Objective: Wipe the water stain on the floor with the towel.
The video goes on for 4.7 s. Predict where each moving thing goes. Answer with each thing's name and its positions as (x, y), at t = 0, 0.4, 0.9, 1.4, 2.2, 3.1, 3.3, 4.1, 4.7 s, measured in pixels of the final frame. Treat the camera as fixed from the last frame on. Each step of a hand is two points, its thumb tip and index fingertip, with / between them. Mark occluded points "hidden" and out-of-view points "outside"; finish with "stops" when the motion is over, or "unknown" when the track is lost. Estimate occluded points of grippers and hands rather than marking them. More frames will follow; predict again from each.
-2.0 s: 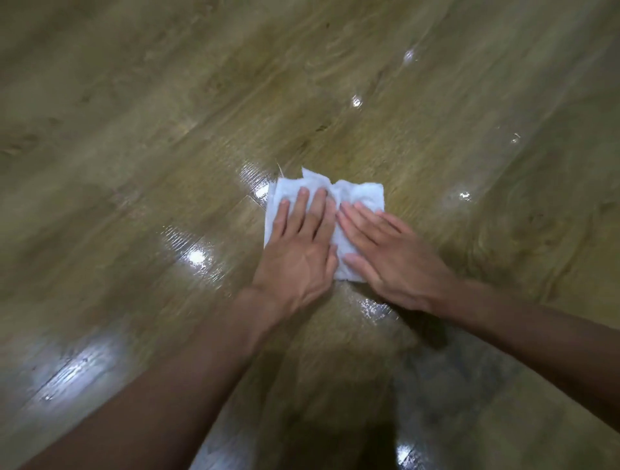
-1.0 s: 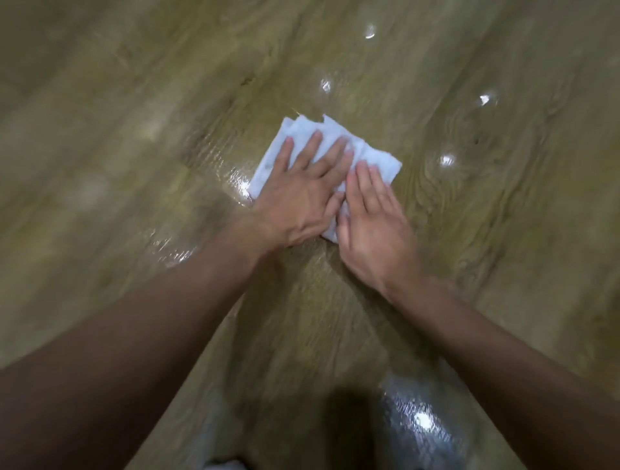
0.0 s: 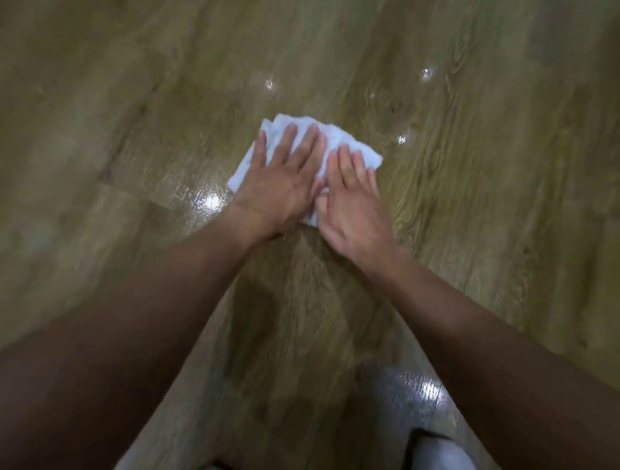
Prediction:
white towel: (306, 167) (354, 243) (386, 213) (410, 200) (445, 266) (532, 252) (539, 279) (588, 314) (605, 288)
left hand: (319, 176)/(316, 136) (371, 263)/(376, 232) (406, 239)/(416, 200) (434, 219)/(443, 178) (473, 296)/(488, 254) (538, 273)/(580, 243) (558, 310)/(571, 278) (618, 356)/outside (600, 318)/(613, 278)
right hand: (325, 191)/(339, 151) (372, 289)/(387, 256) (407, 260)/(421, 225) (430, 244)/(452, 200) (467, 321)/(478, 281) (558, 256)/(577, 238) (567, 312)/(580, 278) (619, 357)/outside (601, 310)/outside

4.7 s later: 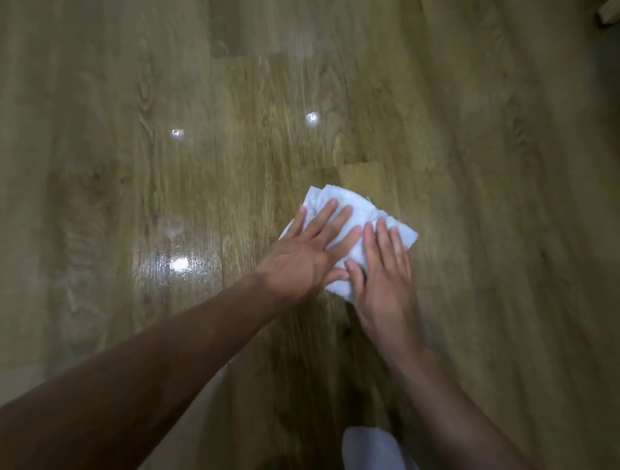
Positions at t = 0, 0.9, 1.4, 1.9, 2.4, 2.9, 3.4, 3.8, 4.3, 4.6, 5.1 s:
white towel: (349, 238) (422, 181) (473, 186) (475, 190) (459, 183) (442, 141) (395, 120) (337, 158) (289, 174) (282, 114) (215, 136)
left hand: (350, 271)/(357, 224) (436, 200)/(441, 163) (485, 204)/(494, 167) (485, 210)/(499, 174) (456, 204)/(469, 178) (442, 164)/(453, 132) (396, 140)/(406, 106) (324, 186)/(338, 155) (268, 196)/(280, 171) (269, 132)/(278, 105) (205, 154)/(211, 124)
right hand: (352, 261)/(371, 227) (450, 200)/(457, 170) (482, 213)/(508, 180) (485, 224)/(509, 189) (457, 209)/(488, 183) (441, 165)/(472, 139) (405, 133)/(418, 104) (335, 186)/(354, 147) (285, 210)/(296, 165) (284, 145)/(293, 102) (227, 153)/(231, 124)

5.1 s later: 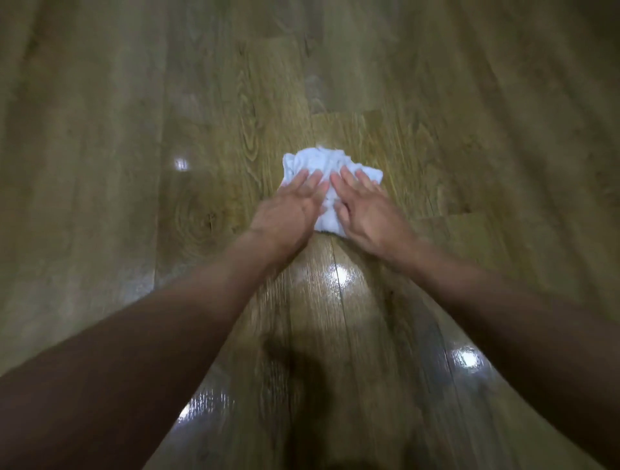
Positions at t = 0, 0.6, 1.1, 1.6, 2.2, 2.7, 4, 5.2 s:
white towel: (327, 187) (274, 190) (250, 182) (182, 221) (124, 231) (88, 270) outside outside
left hand: (320, 205)/(323, 175) (260, 201)/(271, 176) (238, 200)/(244, 168) (157, 248)/(166, 215) (103, 267)/(116, 236) (73, 328)/(81, 290) outside outside
right hand: (340, 203)/(339, 175) (278, 216)/(288, 181) (251, 213)/(257, 173) (178, 259)/(188, 219) (129, 265)/(134, 231) (86, 320)/(89, 282) (8, 310)/(2, 280) outside

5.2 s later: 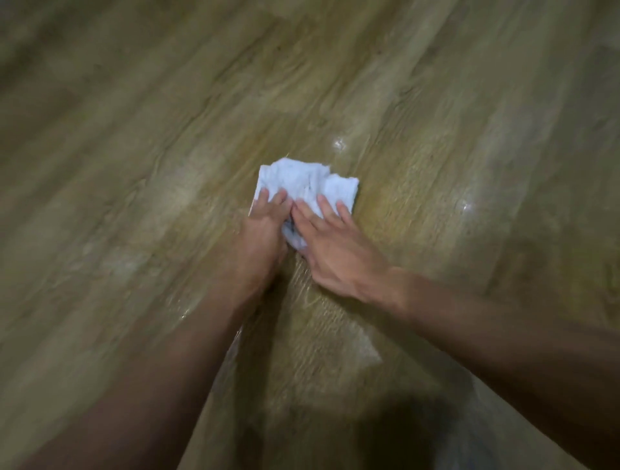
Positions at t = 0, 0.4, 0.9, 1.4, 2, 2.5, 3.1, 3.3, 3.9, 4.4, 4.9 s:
white towel: (303, 200) (275, 153) (323, 143) (357, 164) (392, 174) (422, 184) (451, 183) (461, 175) (490, 176) (524, 231) (549, 253)
left hand: (279, 224)/(283, 202) (259, 168)/(263, 155) (306, 157)/(312, 133) (346, 181)/(353, 150) (392, 193)/(395, 159) (422, 206)/(428, 170) (449, 206)/(456, 170) (460, 196)/(463, 163) (478, 194)/(487, 164) (507, 255)/(519, 220) (531, 269)/(542, 243)
right hand: (302, 251)/(294, 206) (271, 181)/(263, 151) (333, 172)/(326, 139) (367, 192)/(363, 167) (410, 214)/(410, 186) (432, 220)/(434, 187) (461, 221)/(465, 183) (472, 209)/(473, 173) (492, 219)/(505, 173) (521, 282)/(542, 232) (551, 303)/(565, 259)

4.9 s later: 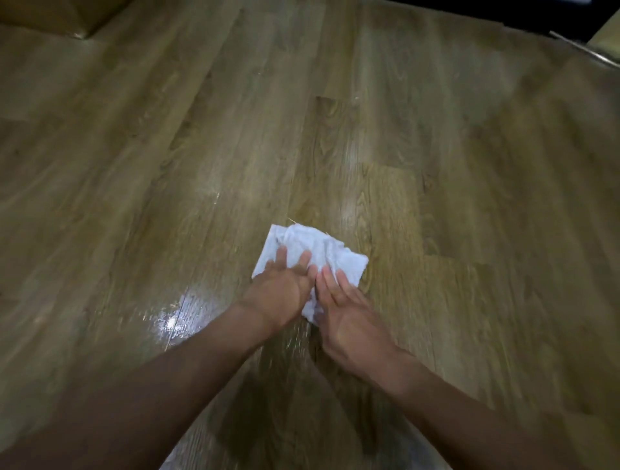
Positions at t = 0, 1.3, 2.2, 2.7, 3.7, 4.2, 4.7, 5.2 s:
white towel: (308, 269) (366, 256) (415, 257) (429, 260) (510, 282) (492, 288) (497, 293) (511, 284)
left hand: (302, 288)/(309, 260) (356, 272)/(360, 248) (408, 272)/(406, 259) (429, 294)/(425, 264) (506, 257)/(514, 255) (478, 281)/(461, 271) (491, 301)/(483, 272) (502, 292)/(488, 271)
right hand: (316, 313)/(318, 271) (384, 284)/(379, 250) (432, 297)/(427, 261) (452, 296)/(444, 263) (548, 275)/(534, 260) (474, 300)/(478, 278) (485, 309)/(488, 281) (511, 300)/(513, 273)

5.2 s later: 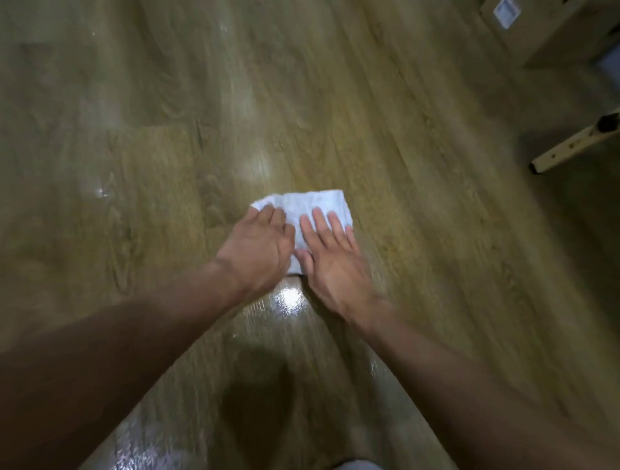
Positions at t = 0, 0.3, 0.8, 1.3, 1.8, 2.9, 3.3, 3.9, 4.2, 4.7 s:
white towel: (302, 231) (342, 218) (357, 233) (398, 227) (428, 237) (471, 271) (415, 294) (390, 292) (403, 244) (364, 245)
left hand: (288, 244)/(281, 223) (308, 233)/(308, 203) (320, 269)/(329, 230) (294, 249)/(314, 213) (302, 242)/(297, 237) (322, 248)/(320, 239) (331, 275)/(305, 222) (318, 280)/(307, 224) (325, 280)/(309, 224) (282, 324)/(267, 262)
right hand: (302, 249)/(306, 216) (334, 218)/(338, 191) (352, 232)/(356, 206) (374, 221)/(389, 197) (404, 228)/(410, 206) (444, 257)/(460, 237) (387, 309)/(384, 271) (364, 310)/(360, 271) (373, 239)/(385, 215) (334, 243)/(341, 214)

